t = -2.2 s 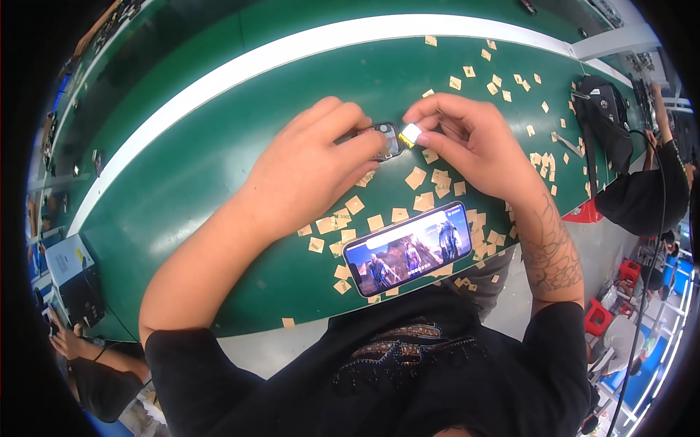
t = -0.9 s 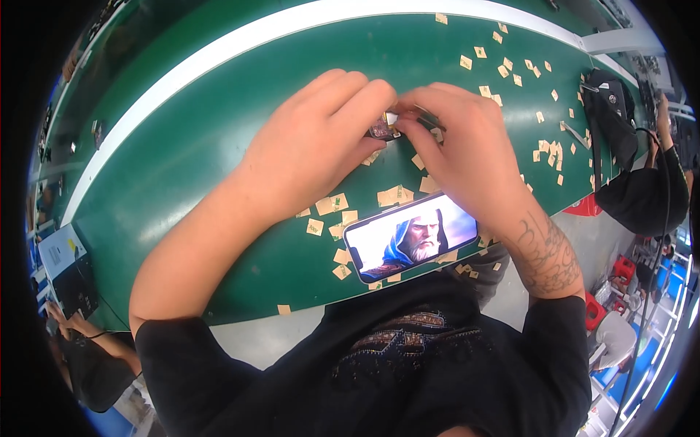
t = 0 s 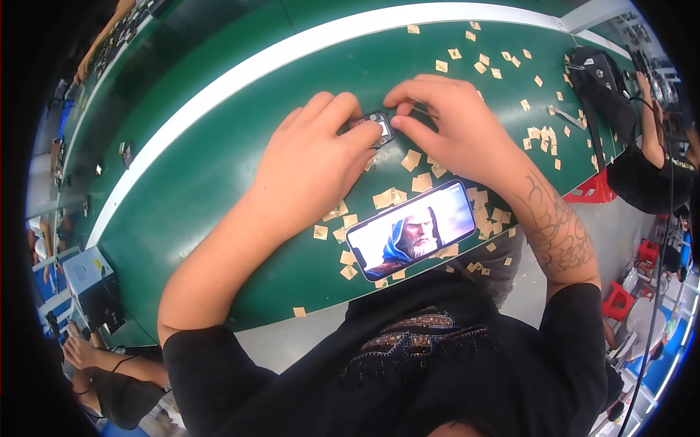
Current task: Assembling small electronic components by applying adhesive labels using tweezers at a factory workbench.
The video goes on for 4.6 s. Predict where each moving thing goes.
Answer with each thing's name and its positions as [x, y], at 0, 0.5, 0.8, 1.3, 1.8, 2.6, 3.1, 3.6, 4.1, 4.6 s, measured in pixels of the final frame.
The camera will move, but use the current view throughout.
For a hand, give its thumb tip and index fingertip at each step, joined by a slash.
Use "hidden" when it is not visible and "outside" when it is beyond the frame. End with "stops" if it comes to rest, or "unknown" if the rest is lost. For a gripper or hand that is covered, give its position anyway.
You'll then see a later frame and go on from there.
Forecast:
black watch case with battery: [375, 129] [394, 132] [395, 131] [381, 138] [384, 144] [382, 142] [381, 133] [369, 134] [384, 133] [403, 133]
metal tweezers: [422, 109] [420, 108] hidden hidden hidden [410, 135] [382, 151] hidden hidden hidden
left hand: [361, 151]/[375, 130] [366, 153]/[388, 116] [367, 154]/[390, 117] [368, 158]/[385, 119] [371, 159]/[381, 126] [374, 164]/[385, 131] [372, 168]/[390, 140] [374, 172]/[392, 148] [372, 171]/[395, 143] [381, 158]/[389, 105]
right hand: [399, 119]/[395, 104] [388, 137]/[387, 126] [393, 139]/[390, 128] [401, 140]/[395, 121] [404, 136]/[395, 116] [454, 55]/[472, 110] [404, 204]/[447, 196] [417, 204]/[453, 193] [436, 141]/[472, 154] [408, 145]/[411, 141]

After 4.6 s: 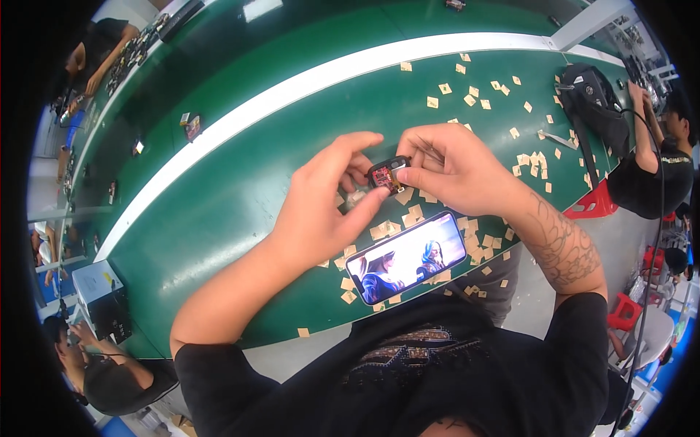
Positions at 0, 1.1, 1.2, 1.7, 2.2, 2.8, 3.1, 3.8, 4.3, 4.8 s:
black watch case with battery: [389, 175] [330, 32] [330, 32] [330, 32] [330, 32] hidden hidden hidden hidden hidden
black watch case with battery: [192, 127] [203, 110] [202, 105] [374, 156] [384, 155] [384, 153] [382, 158] [378, 165] stops
metal tweezers: hidden hidden [453, 82] [448, 95] [413, 155] [419, 142] [412, 148] [423, 140] [413, 165] [437, 142]
left hand: [376, 192]/[382, 144] [218, 116]/[214, 80] [218, 105]/[216, 71] [361, 177]/[395, 126] [380, 182]/[397, 111] [379, 171]/[400, 107] [381, 174]/[400, 111] [378, 182]/[391, 114] [373, 185]/[393, 124] [370, 188]/[386, 125]
right hand: [401, 179]/[403, 175] [451, 108]/[448, 101] [456, 89]/[450, 80] [454, 102]/[443, 93] [426, 150]/[422, 146] [412, 156]/[406, 136] [404, 168]/[402, 151] [429, 146]/[429, 139] [422, 169]/[416, 159] [434, 150]/[426, 141]

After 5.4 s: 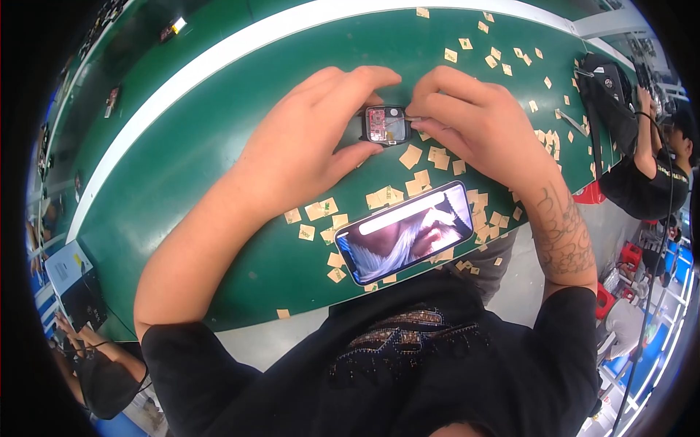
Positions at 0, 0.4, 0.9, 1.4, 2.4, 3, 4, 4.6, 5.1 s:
black watch case with battery: [385, 125] [391, 126] [382, 128] [386, 135] [391, 109] outside outside hidden hidden
black watch case with battery: [172, 29] [172, 29] [172, 29] [172, 29] [172, 29] hidden [395, 104] [378, 111] [377, 106]
metal tweezers: [417, 119] [423, 120] [430, 121] [437, 122] [455, 87] [464, 71] [412, 104] [429, 106] [438, 94]
left hand: [364, 149]/[393, 79] [365, 152]/[383, 126] [364, 151]/[378, 130] [372, 153]/[390, 115] [373, 120]/[378, 90] outside [362, 125]/[379, 83] [359, 123]/[377, 83] [357, 126]/[370, 85]
right hand: [417, 128]/[416, 109] [427, 126]/[421, 109] [413, 128]/[403, 111] [413, 130]/[403, 117] [400, 109]/[400, 94] [451, 65]/[442, 58] [429, 110]/[417, 99] [420, 108]/[415, 96] [434, 100]/[419, 93]

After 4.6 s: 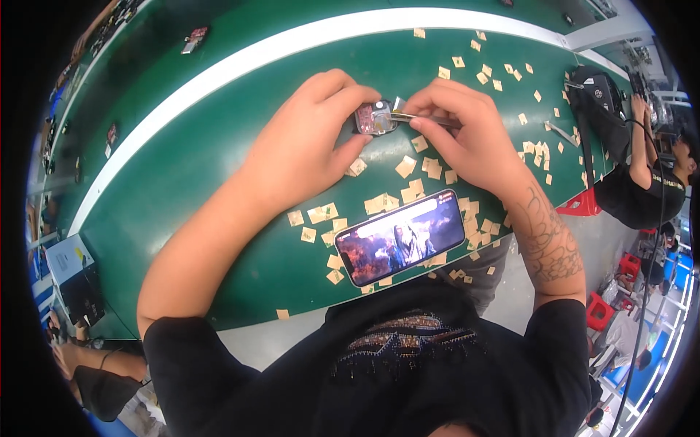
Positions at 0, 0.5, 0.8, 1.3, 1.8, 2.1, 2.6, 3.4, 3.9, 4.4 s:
black watch case with battery: [375, 118] [375, 115] [372, 119] [374, 120] [376, 119] [377, 123] [383, 126] [377, 131] [385, 124] [325, 18]
metal tweezers: [424, 118] [432, 107] [434, 114] [436, 99] [437, 85] [428, 104] [446, 102] [426, 118] [431, 106] [447, 100]
left hand: [360, 133]/[377, 96] [357, 136]/[371, 98] [362, 140]/[378, 95] [360, 139]/[379, 94] [361, 140]/[380, 93] [361, 145]/[380, 105] [364, 146]/[379, 125] [367, 149]/[380, 115] [366, 145]/[381, 107] [303, 34]/[299, 17]
right hand: [416, 120]/[411, 109] [429, 113]/[415, 106] [429, 112]/[436, 112] [442, 85]/[449, 88] [431, 94]/[437, 90] [406, 124]/[410, 110] [419, 123]/[406, 106] [400, 129]/[395, 118] [394, 122]/[392, 107] [439, 92]/[437, 78]

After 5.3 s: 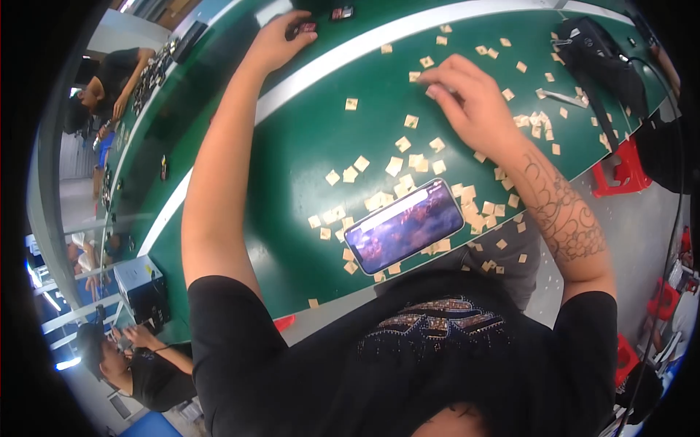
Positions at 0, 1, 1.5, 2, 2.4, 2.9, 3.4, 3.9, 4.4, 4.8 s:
black watch case with battery: [303, 28] [321, 130] [307, 136] [307, 140] [308, 141] [314, 139] [311, 142] [315, 142] stops
metal tweezers: [446, 90] [400, 115] [373, 124] [373, 130] [395, 124] [384, 128] [370, 130] [371, 132] [374, 133] [410, 103]
left hand: [311, 36]/[309, 16] [346, 150]/[346, 94] [353, 151]/[349, 104] [355, 152]/[350, 107] [355, 154]/[349, 106] [357, 152]/[349, 101] [358, 152]/[351, 104] [358, 154]/[353, 108] [358, 155]/[355, 110] [360, 153]/[351, 104]
right hand: [433, 89]/[424, 80] [409, 117]/[390, 108] [388, 121]/[378, 115] [400, 127]/[387, 123] [390, 127]/[384, 121] [397, 128]/[382, 121] [386, 128]/[371, 122] [383, 127]/[372, 122] [390, 127]/[375, 124] [396, 114]/[392, 110]

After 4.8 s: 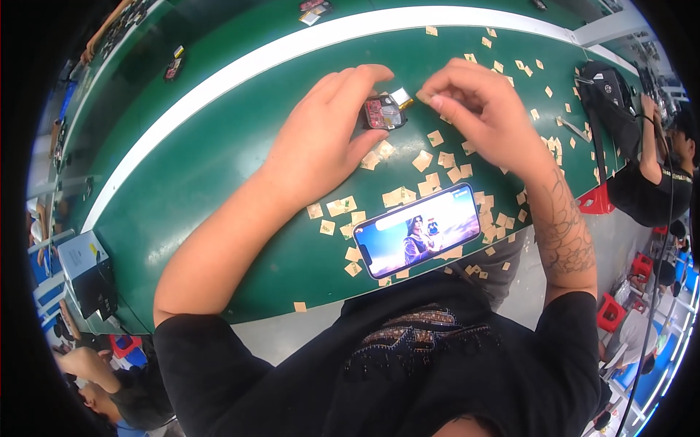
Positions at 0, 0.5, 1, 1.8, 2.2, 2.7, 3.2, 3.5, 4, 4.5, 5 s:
black watch case with battery: [384, 113] [386, 115] [392, 123] [395, 121] [386, 124] [384, 126] [389, 118] [398, 90] outside hidden hidden
black watch case with battery: [314, 7] [314, 7] [314, 7] [314, 7] [314, 7] [314, 7] [314, 7] [314, 7] [314, 7] [454, 5] [394, 132]
metal tweezers: [454, 94] [450, 96] [446, 97] [438, 106] [434, 111] [427, 115] hidden hidden hidden hidden hidden
left hand: [379, 134]/[391, 75] [377, 137]/[389, 78] [376, 145]/[388, 117] [378, 144]/[387, 122] [380, 142]/[383, 111] [383, 143]/[386, 113] [380, 141]/[388, 109] [390, 99]/[396, 74] outside [434, 11]/outside [384, 154]/[408, 90]
right hand: [435, 101]/[431, 95] [410, 95]/[417, 85] [415, 111]/[414, 104] [410, 113]/[402, 106] [405, 122]/[398, 108] [405, 119]/[402, 112] [398, 118]/[400, 106] [414, 99]/[416, 87] [492, 94]/[488, 86] [464, 139]/[474, 112] [515, 154]/[515, 128]

